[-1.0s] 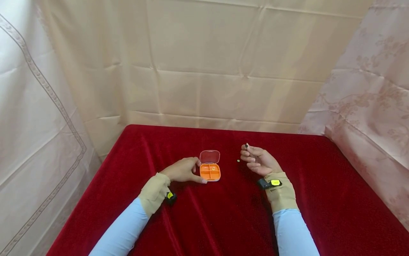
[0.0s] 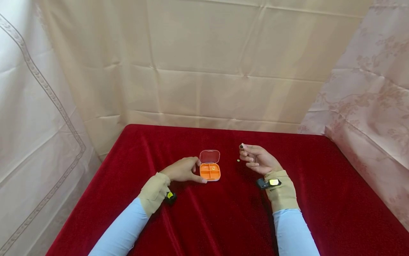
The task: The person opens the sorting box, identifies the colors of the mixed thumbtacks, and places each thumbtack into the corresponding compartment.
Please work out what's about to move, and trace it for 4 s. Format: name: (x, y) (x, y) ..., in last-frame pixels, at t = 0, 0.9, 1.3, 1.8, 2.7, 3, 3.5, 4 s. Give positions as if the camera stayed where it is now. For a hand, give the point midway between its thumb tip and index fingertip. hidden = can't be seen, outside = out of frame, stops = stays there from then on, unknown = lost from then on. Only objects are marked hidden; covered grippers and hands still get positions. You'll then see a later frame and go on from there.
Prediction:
black thumbtack: (242, 146) (237, 149) (233, 151) hidden hidden hidden hidden hidden
right hand: (244, 148) (239, 151) (235, 152) (228, 155) (222, 158) (221, 159) (220, 162) (216, 165)

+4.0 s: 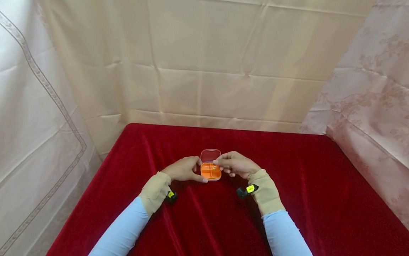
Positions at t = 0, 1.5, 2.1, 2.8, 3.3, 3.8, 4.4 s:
green thumbtack: (239, 160) (239, 160) (240, 158) (240, 155) (244, 148) stops
right hand: (217, 165) (212, 170) (239, 157) (239, 155) (247, 149) stops

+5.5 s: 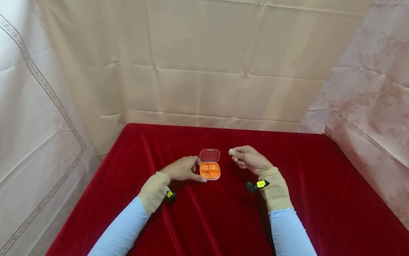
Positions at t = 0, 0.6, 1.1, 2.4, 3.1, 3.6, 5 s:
green thumbtack: (231, 153) (227, 156) (224, 159) (217, 165) hidden hidden (213, 174)
right hand: (231, 154) (227, 157) (225, 160) (218, 165) (215, 169) (214, 170) (217, 158)

